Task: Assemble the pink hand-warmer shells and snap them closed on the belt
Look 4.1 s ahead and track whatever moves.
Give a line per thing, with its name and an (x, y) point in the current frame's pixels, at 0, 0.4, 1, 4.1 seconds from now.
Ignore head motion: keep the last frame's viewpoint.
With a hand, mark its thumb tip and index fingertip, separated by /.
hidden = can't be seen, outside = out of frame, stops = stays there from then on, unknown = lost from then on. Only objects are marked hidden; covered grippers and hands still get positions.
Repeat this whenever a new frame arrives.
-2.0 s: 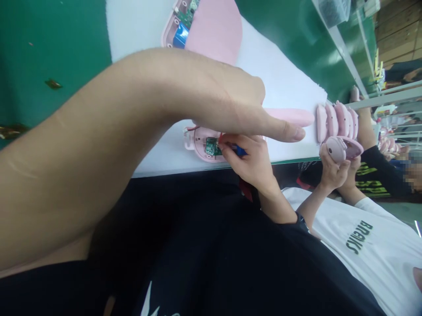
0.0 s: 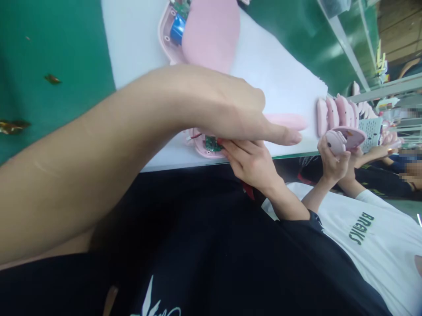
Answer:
pink hand-warmer shell: (228, 140) (231, 139) (235, 140) (297, 125)
left hand: (302, 142)/(232, 146) (317, 131)/(248, 135) (306, 141)/(244, 141) (223, 152)/(236, 125)
right hand: (228, 152)/(217, 146) (212, 147)/(194, 143) (230, 149)/(220, 142) unknown

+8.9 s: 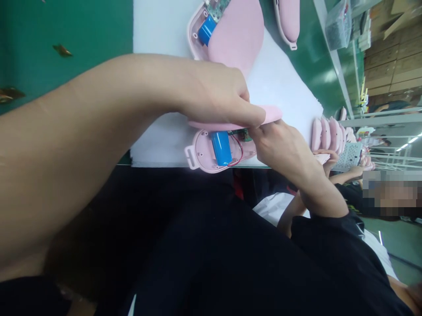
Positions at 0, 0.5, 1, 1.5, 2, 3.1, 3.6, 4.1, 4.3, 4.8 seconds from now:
pink hand-warmer shell: (228, 140) (228, 140) (223, 138) (222, 143) (226, 147) (233, 141) (324, 144) stops
pink hand-warmer shell: (288, 18) (288, 18) (288, 18) (288, 18) (288, 18) (288, 18) (288, 18) (256, 112) (248, 135) (241, 129)
left hand: (260, 121)/(229, 123) (258, 123)/(232, 123) (254, 121)/(233, 127) (246, 128)/(229, 121) (240, 133)/(229, 120) (247, 145)/(231, 123) unknown
right hand: (260, 131)/(245, 125) (254, 128)/(242, 130) (234, 132)/(229, 138) (253, 134)/(245, 137) (249, 136)/(239, 136) (247, 125)/(245, 126) (291, 164)/(285, 160) (286, 173)/(286, 162) (260, 160)/(261, 152) (270, 129)/(268, 120)

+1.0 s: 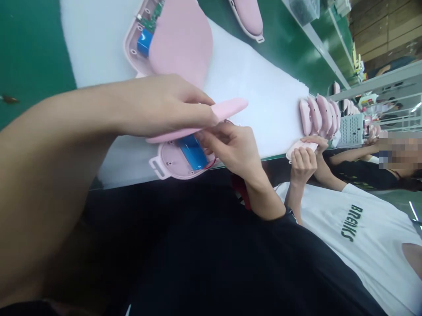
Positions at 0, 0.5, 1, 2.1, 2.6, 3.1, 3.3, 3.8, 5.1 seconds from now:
pink hand-warmer shell: (194, 143) (200, 148) (206, 150) (211, 144) (307, 125) stops
pink hand-warmer shell: (248, 15) (248, 15) (248, 15) (248, 15) (248, 15) (231, 110) (227, 134) (213, 130) (199, 138)
left hand: (218, 120)/(204, 130) (216, 128)/(202, 124) (213, 134)/(203, 123) (221, 145)/(204, 126) unknown
right hand: (200, 135)/(202, 141) (227, 132)/(222, 137) (225, 134)/(217, 136) (223, 124)/(223, 126) (281, 152)/(274, 150) (278, 163)/(275, 152) (245, 156)/(244, 147) (246, 123)/(242, 114) (230, 131)/(219, 134)

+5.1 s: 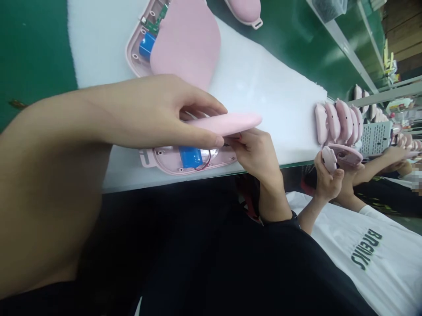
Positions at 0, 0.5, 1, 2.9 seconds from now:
left hand: (224, 140)/(220, 124) (229, 137)/(221, 124) (235, 136)/(223, 124) (234, 136)/(222, 125)
right hand: (233, 138)/(221, 141) (232, 137)/(223, 136) (231, 135)/(227, 138) (225, 133)/(227, 137)

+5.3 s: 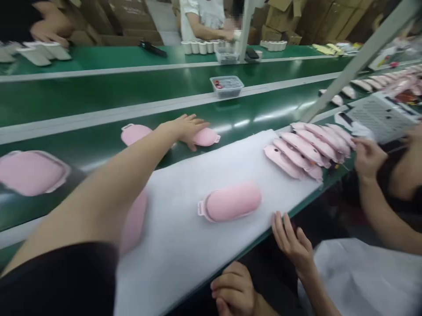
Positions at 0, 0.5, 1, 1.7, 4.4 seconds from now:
pink hand-warmer shell: hidden (190, 244) (164, 266) (153, 275) (174, 242)
right hand: (284, 224)/(269, 215) (208, 247)/(205, 236) (200, 252)/(200, 246) (177, 244)/(175, 240) (162, 258)/(170, 261)

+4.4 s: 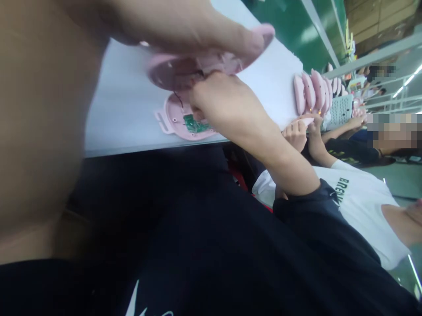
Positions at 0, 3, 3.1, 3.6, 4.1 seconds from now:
pink hand-warmer shell: (198, 98) hidden hidden (322, 118) (322, 118)
pink hand-warmer shell: outside outside outside (211, 32) (202, 105)
right hand: (192, 103)/(197, 113) (210, 173)/(211, 177) (205, 178)/(207, 182) (267, 129)/(271, 102) (234, 133)/(231, 129)

